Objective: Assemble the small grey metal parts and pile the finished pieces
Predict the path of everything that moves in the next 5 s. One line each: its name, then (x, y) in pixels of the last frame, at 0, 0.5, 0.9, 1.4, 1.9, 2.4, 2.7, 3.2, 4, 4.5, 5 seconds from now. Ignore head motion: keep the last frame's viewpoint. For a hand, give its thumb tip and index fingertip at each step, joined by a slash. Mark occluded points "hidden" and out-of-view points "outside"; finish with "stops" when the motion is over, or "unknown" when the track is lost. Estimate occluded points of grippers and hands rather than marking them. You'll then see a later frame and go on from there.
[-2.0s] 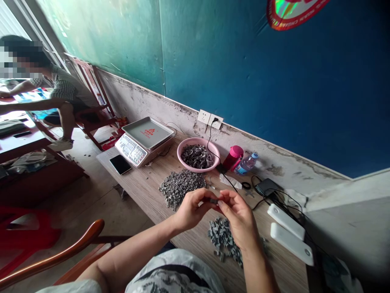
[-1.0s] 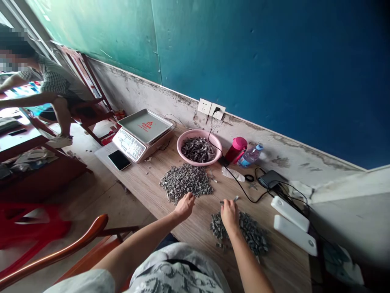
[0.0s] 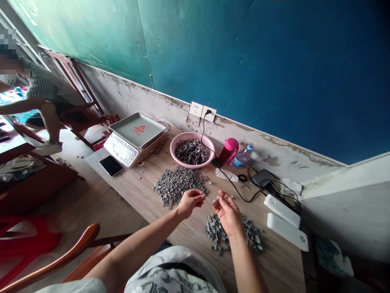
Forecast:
small grey metal part with tab: (215, 202) (210, 200) (209, 201) (207, 205) (207, 210) (204, 213) (203, 211) (204, 197) (208, 201) (206, 203) (205, 203)
tiny grey metal fitting: (204, 196) (206, 198) (206, 200) (205, 204) hidden hidden hidden hidden hidden hidden hidden
left hand: (206, 196)/(204, 196) (208, 201)/(205, 201) (205, 202)/(206, 200) (205, 209)/(206, 204) (207, 213)/(211, 209) (205, 217)/(208, 214) (205, 215)/(209, 212) (206, 206)/(205, 193) (211, 206)/(209, 199) (212, 212)/(210, 203) (212, 213)/(210, 204)
right hand: (220, 197)/(220, 192) (210, 199)/(211, 195) (208, 202)/(209, 198) (210, 206)/(210, 202) (206, 211)/(210, 204) (203, 214)/(207, 202) (203, 210)/(207, 199) (209, 201)/(213, 189) (214, 204)/(214, 197) (212, 204)/(213, 203) (210, 205)/(215, 203)

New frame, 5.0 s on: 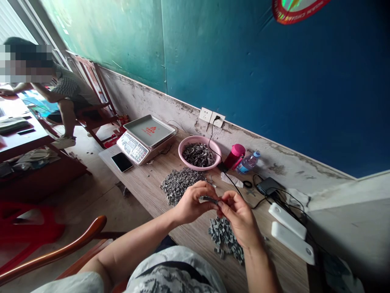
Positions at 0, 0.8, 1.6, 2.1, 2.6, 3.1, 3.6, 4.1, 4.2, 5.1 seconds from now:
left hand: (221, 208)/(219, 201) (218, 199)/(214, 195) (215, 205)/(219, 207) (221, 201)/(214, 194) (216, 200)/(217, 195) (218, 203)/(216, 195) (215, 202)/(218, 199) (212, 202)/(218, 199) (212, 200)/(215, 199) (215, 202)/(214, 199)
right hand: (220, 201)/(224, 200) (222, 196)/(219, 194) (224, 200)/(222, 198) (223, 197)/(225, 192) (223, 199)/(221, 187) (220, 202)/(221, 191) (216, 202)/(218, 187) (215, 202)/(217, 190) (215, 202)/(218, 189) (220, 201)/(222, 189)

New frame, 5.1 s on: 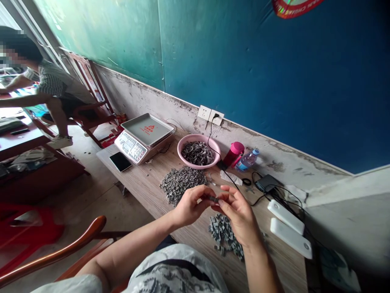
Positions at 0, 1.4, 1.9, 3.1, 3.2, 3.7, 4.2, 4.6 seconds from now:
small grey metal part with tab: hidden (232, 202) (228, 200) (212, 202) (212, 202) (215, 202) (213, 200) (213, 199)
left hand: (215, 201)/(214, 198) (184, 206)/(187, 207) (188, 204)/(189, 206) (210, 202)/(206, 196) (212, 203)/(208, 195) (212, 201)/(214, 202) (214, 199)/(211, 199) (210, 198)/(210, 193)
right hand: (220, 199)/(222, 188) (234, 210)/(229, 204) (227, 200)/(226, 200) (214, 202)/(213, 199) (214, 202)/(213, 200) (218, 202)/(216, 198) (217, 202)/(214, 197) (215, 199)/(217, 192)

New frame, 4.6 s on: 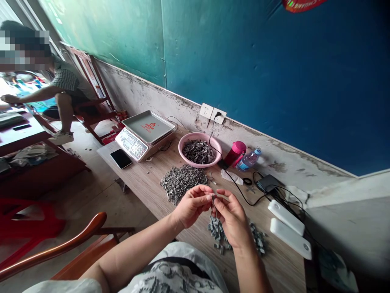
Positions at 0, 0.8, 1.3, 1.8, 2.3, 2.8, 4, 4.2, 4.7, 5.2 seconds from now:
left hand: (212, 197)/(211, 192) (215, 202)/(217, 198) (220, 208)/(218, 201) (221, 210)/(220, 203) (218, 199)/(221, 197) (214, 195)/(211, 194) (213, 199)/(214, 195) (215, 200)/(219, 192) (216, 201)/(216, 200) (217, 202)/(219, 200)
right hand: (216, 198)/(218, 192) (217, 198)/(216, 196) (222, 205)/(223, 204) (220, 203)/(223, 203) (215, 196)/(220, 194) (221, 195)/(219, 197) (220, 198)/(217, 189) (219, 198)/(218, 189) (219, 202)/(220, 190) (221, 202)/(223, 192)

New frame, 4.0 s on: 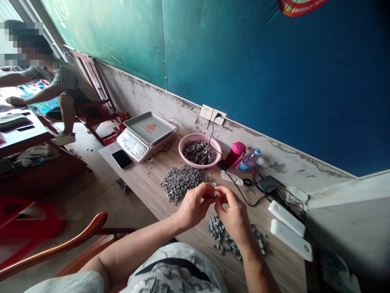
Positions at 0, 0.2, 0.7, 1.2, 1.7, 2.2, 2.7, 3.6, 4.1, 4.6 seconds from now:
small grey metal part with tab: (216, 195) (217, 195) (217, 200) (218, 201) (218, 202) (216, 206) (213, 213) hidden hidden hidden
small grey metal part with tab: hidden hidden hidden hidden hidden (214, 182) (214, 182) (213, 181) (217, 201) (218, 199)
left hand: (212, 199)/(214, 195) (214, 200)/(219, 192) (215, 201)/(216, 200) (217, 202)/(218, 200) (218, 204)/(217, 201) (216, 205)/(216, 205) (212, 213)/(212, 213) (186, 204)/(187, 206) (189, 203)/(188, 206) (210, 189)/(207, 188)
right hand: (220, 198)/(216, 189) (219, 198)/(218, 189) (218, 202)/(219, 190) (220, 202)/(223, 192) (221, 201)/(222, 196) (217, 204)/(219, 200) (213, 211)/(214, 209) (215, 184)/(212, 184) (217, 197)/(217, 198) (221, 196)/(219, 195)

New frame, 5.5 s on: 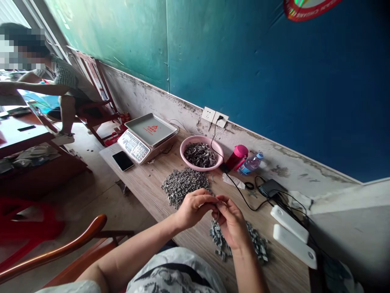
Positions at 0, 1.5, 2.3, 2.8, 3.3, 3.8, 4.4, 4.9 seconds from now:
small grey metal part with tab: (216, 204) (219, 209) (217, 207) (216, 211) (212, 209) (212, 210) (212, 209) (212, 213)
left hand: (215, 204)/(220, 202) (218, 209)/(218, 205) (218, 214)/(219, 210) (218, 218)/(221, 214) (218, 217)/(223, 202) (218, 220)/(226, 206) stops
right hand: (218, 202)/(218, 198) (222, 208)/(223, 202) (216, 208)/(218, 198) (217, 209)/(220, 199) (216, 209)/(221, 199) (216, 213)/(218, 201) (215, 214)/(213, 204) (213, 213)/(209, 202)

